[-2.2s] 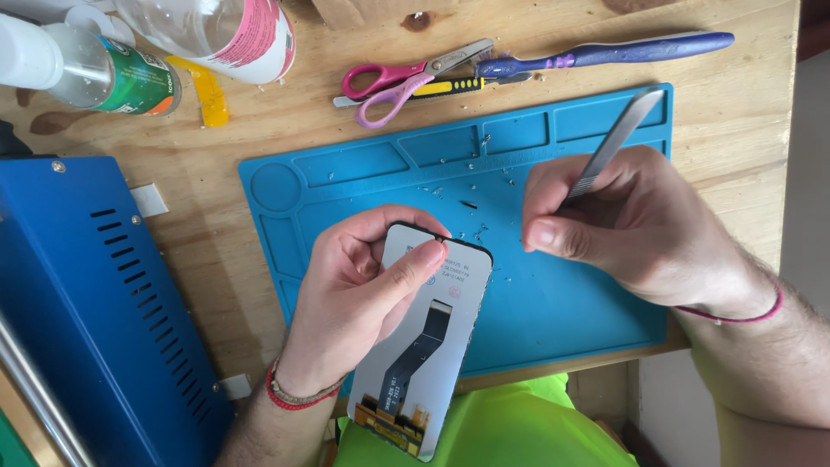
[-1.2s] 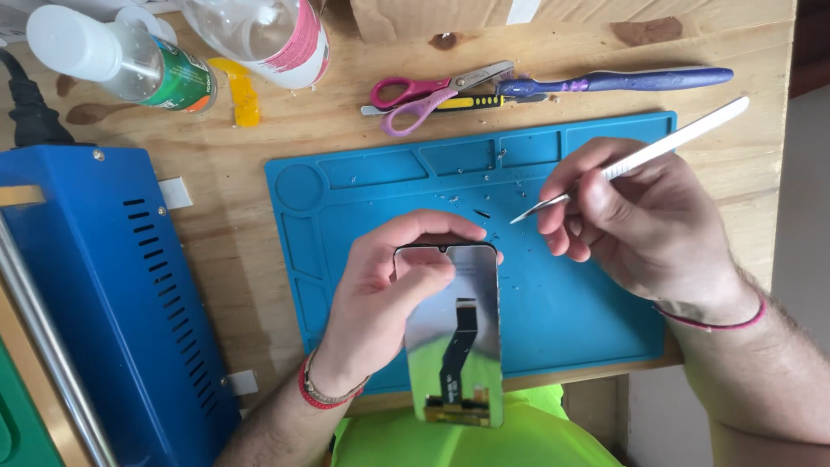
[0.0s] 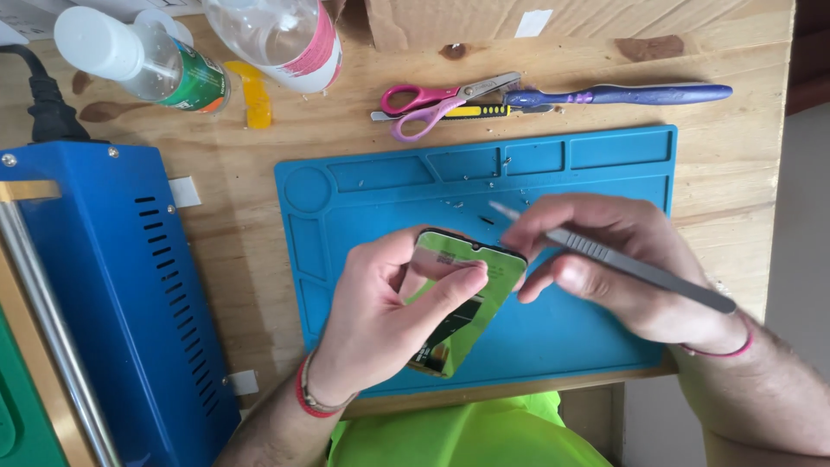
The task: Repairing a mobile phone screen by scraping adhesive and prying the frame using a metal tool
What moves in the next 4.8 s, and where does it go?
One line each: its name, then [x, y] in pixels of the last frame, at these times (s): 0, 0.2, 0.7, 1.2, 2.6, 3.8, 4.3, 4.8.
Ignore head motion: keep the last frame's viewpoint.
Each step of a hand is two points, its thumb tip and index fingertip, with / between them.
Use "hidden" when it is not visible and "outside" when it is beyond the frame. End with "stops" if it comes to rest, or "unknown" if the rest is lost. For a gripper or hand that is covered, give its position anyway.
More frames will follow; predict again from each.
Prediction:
phone screen panel: [456, 301] [458, 326] [455, 322] [459, 324] [456, 322] [457, 319] stops
metal scalpel: [607, 257] [641, 207] [629, 229] [636, 238] [618, 215] [576, 230] [574, 239] [606, 232]
left hand: [483, 274]/[477, 274] [481, 309]/[481, 299] [502, 330]/[480, 328] [505, 335]/[485, 334] [501, 330]/[478, 333] [504, 324]/[472, 325] [502, 318]/[458, 325] [498, 318]/[474, 318]
right hand: [561, 273]/[513, 238] [605, 222]/[553, 185] [563, 300]/[571, 269] [563, 309]/[575, 268] [531, 293]/[546, 270] [519, 302]/[522, 294] [522, 306]/[515, 296] [523, 297]/[528, 283]

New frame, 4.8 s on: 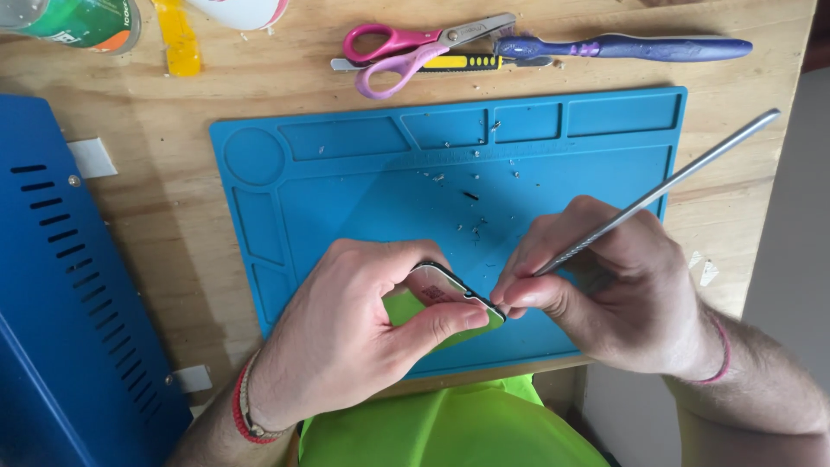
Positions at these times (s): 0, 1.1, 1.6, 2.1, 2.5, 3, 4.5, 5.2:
phone screen panel: [438, 311] [444, 325] [448, 327] [446, 329] [445, 329] [445, 331] [418, 290] [418, 292]
metal scalpel: [622, 217] [600, 224] [584, 226] [563, 226] [524, 237] [544, 241] [665, 143] [669, 234]
left hand: [490, 316]/[461, 314] [496, 339]/[461, 332] [500, 337]/[462, 335] [494, 338]/[452, 335] [490, 340]/[436, 340] [491, 342]/[444, 342] [468, 241]/[448, 214] [471, 252]/[450, 217]
right hand: [519, 293]/[525, 274] [514, 311]/[521, 289] [508, 310]/[513, 298] [496, 311]/[509, 303] [478, 322]/[489, 310] [498, 326]/[513, 315] [537, 253]/[546, 232] [539, 234]/[527, 228]

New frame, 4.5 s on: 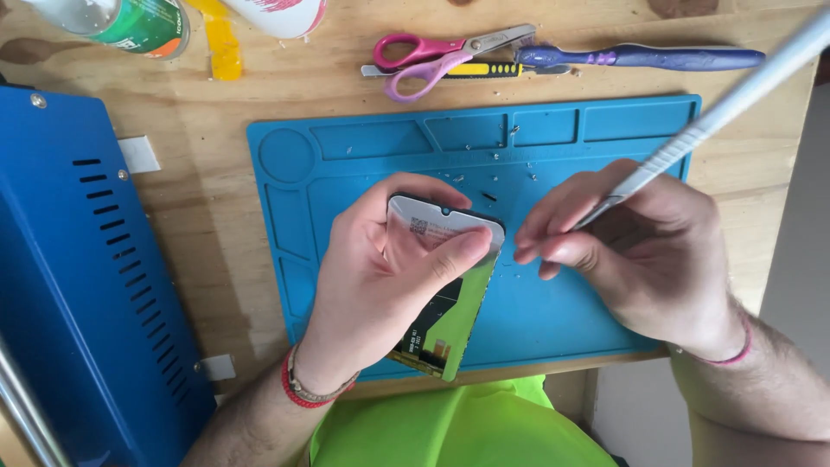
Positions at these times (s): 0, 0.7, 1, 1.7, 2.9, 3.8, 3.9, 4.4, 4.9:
metal scalpel: [674, 149] [679, 235] [673, 214] [656, 207] [603, 177] [612, 184] [631, 174] [622, 185] [633, 162]
left hand: [487, 239]/[467, 214] [490, 249]/[470, 217] [491, 249]/[469, 218] [494, 258]/[459, 244] [492, 248]/[456, 239] stops
right hand: [552, 252]/[561, 232] [554, 234]/[543, 229] [557, 246]/[550, 227] [553, 242]/[590, 224] [514, 255]/[532, 237] [515, 250]/[539, 236] [534, 247]/[550, 231] [516, 252]/[540, 236] [568, 221]/[545, 233]

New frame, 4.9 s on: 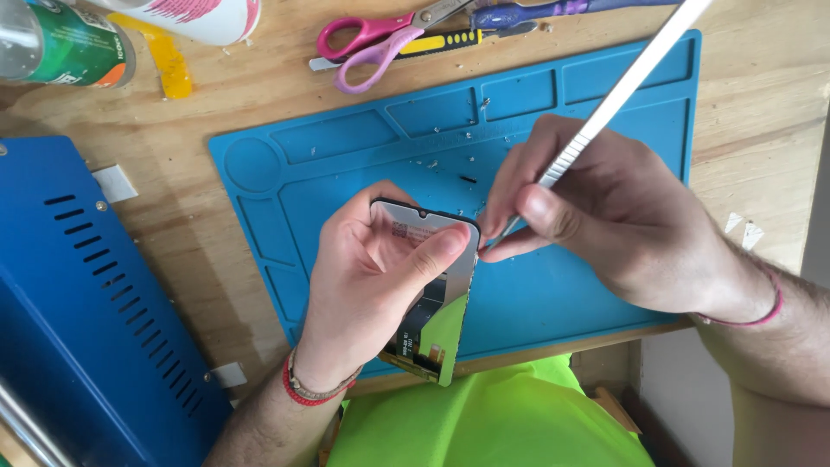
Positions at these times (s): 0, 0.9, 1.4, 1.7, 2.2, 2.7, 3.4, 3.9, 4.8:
metal scalpel: [594, 127] [570, 153] [595, 145] [589, 149] [586, 151] [581, 146] [572, 161] [581, 159] [553, 158]
right hand: [525, 203]/[511, 216] [495, 239]/[499, 220] [508, 214]/[526, 200] [502, 230]/[518, 214] [503, 233]/[518, 217] [502, 224]/[520, 213] [484, 238]/[492, 224] [494, 235]/[513, 219] [493, 244]/[500, 225]

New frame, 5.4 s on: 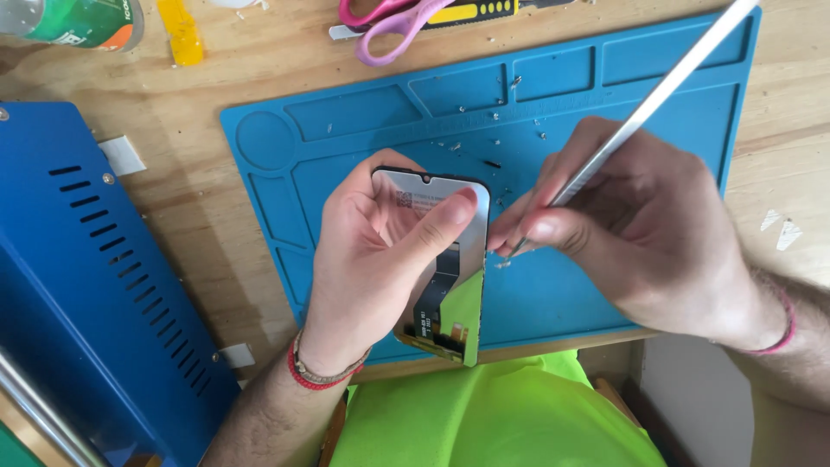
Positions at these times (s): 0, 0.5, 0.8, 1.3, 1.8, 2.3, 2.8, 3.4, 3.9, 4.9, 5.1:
phone screen panel: [433, 262] [457, 245] [452, 250] [444, 252] stops
metal scalpel: [616, 140] [655, 111] [656, 127] [664, 135] [610, 127] [599, 131] [612, 134] stops
left hand: [464, 207]/[432, 179] [482, 211]/[445, 196] [493, 231]/[469, 197] [486, 227]/[427, 221] [494, 232]/[440, 219] [491, 229]/[452, 206] [489, 225]/[448, 207] [488, 225]/[427, 221] [487, 227]/[422, 221] [479, 217]/[431, 210] [482, 222]/[429, 212]
right hand: [529, 223]/[543, 211] [563, 176]/[579, 168] [555, 204]/[568, 186] [550, 209]/[563, 184] [533, 214]/[540, 197] [520, 219]/[531, 207] [520, 219]/[534, 205] [535, 203]/[549, 192] [536, 202]/[549, 190] [528, 210]/[535, 198] [534, 204]/[543, 194]

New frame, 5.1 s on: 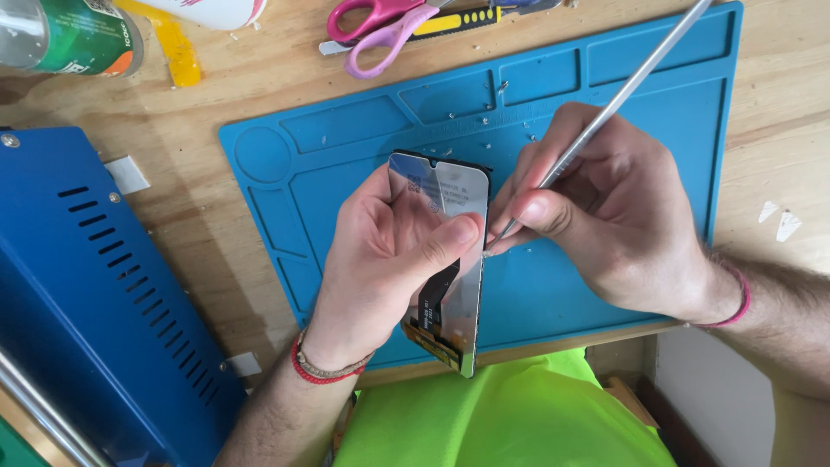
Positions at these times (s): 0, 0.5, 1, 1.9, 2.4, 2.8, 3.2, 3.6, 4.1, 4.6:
metal scalpel: [587, 134] [612, 134] [592, 134] [608, 132] [575, 142] [570, 152] [588, 144] [589, 147] [573, 157] [587, 146]
left hand: [471, 226]/[421, 218] [474, 225]/[426, 214] [477, 227]/[415, 224] [473, 221]/[426, 209] [473, 224]/[412, 220] [473, 224]/[409, 221] [473, 221]/[415, 221] [464, 215]/[412, 215] [468, 212]/[434, 195] [470, 214]/[414, 217]
right hand: [519, 207]/[528, 197] [526, 211]/[536, 191] [516, 216]/[528, 201] [518, 206]/[536, 190] [505, 231]/[511, 216] [487, 239]/[502, 229] [505, 228]/[518, 213] [511, 228]/[521, 212] [488, 241]/[498, 231] [505, 233]/[516, 214]

